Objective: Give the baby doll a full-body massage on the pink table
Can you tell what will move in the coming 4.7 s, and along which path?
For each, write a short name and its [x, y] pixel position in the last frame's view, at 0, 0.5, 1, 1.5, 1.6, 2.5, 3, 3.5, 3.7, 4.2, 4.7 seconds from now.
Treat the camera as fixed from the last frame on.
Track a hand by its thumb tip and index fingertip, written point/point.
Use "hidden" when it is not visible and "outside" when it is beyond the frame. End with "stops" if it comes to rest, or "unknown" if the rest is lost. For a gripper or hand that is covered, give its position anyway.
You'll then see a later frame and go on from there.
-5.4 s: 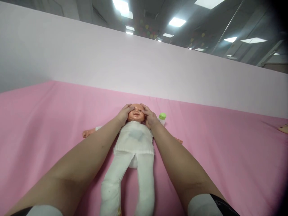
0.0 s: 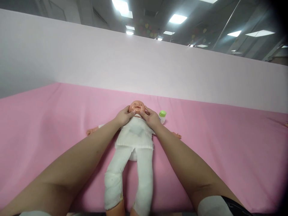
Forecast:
right hand: [141, 111]/[143, 106] [138, 112]/[142, 113] [143, 109]/[141, 113] [136, 113]/[143, 113] [137, 113]/[143, 113] [150, 118]/[149, 110] [158, 119]/[157, 109] [156, 121]/[155, 109] [155, 122]/[151, 107] [136, 137]/[132, 115] [132, 135]/[137, 112]

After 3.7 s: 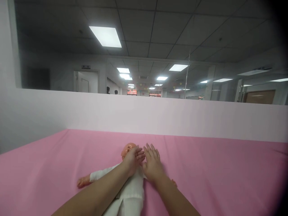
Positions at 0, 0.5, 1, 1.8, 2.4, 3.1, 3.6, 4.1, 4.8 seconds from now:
baby doll in white outfit: [130, 184] [130, 184] [130, 184] [130, 184] [130, 184] [125, 187] [127, 188] [128, 187] [131, 187]
left hand: [139, 146]/[141, 150] [123, 142]/[131, 145] [129, 146]/[139, 152] [128, 145]/[140, 151] [125, 144]/[138, 148] [122, 144]/[127, 147] [123, 165]/[126, 165] [124, 165]/[127, 161] [127, 173]/[130, 171]
right hand: [147, 165]/[143, 148] [127, 185]/[124, 159] [121, 181]/[127, 155] [120, 187]/[127, 156] [115, 198]/[122, 161] [125, 182]/[122, 170] [126, 183]/[121, 182] outside/[106, 206] [139, 168]/[135, 165]

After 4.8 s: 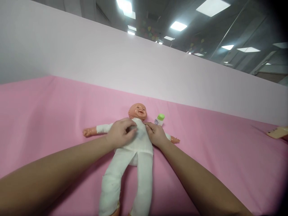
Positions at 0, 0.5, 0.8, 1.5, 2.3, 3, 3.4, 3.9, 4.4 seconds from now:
left hand: [137, 130]/[139, 129] [150, 173]/[162, 150] [139, 137]/[144, 125] [132, 121]/[134, 118] [137, 130]/[135, 118] [141, 146]/[149, 131] [132, 123]/[134, 118] [132, 122]/[133, 119] [132, 124]/[135, 122]
right hand: [146, 126]/[141, 123] [151, 122]/[143, 123] [151, 122]/[143, 123] [130, 178]/[122, 150] [148, 127]/[144, 121] [151, 128]/[146, 126] [148, 131]/[142, 124] [130, 174]/[122, 146] [147, 127]/[142, 124]

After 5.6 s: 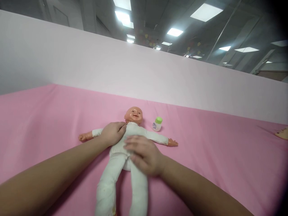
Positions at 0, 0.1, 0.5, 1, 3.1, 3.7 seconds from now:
left hand: [126, 125]/[128, 128] [127, 126]/[128, 129] [128, 126]/[129, 129] [116, 132]/[118, 129] [99, 119]/[98, 120] [99, 122]/[99, 118]
right hand: [131, 159]/[124, 150] [121, 185]/[112, 166] [134, 142]/[132, 128] [144, 140]/[145, 129] [168, 130]/[167, 131] [169, 133]/[168, 129]

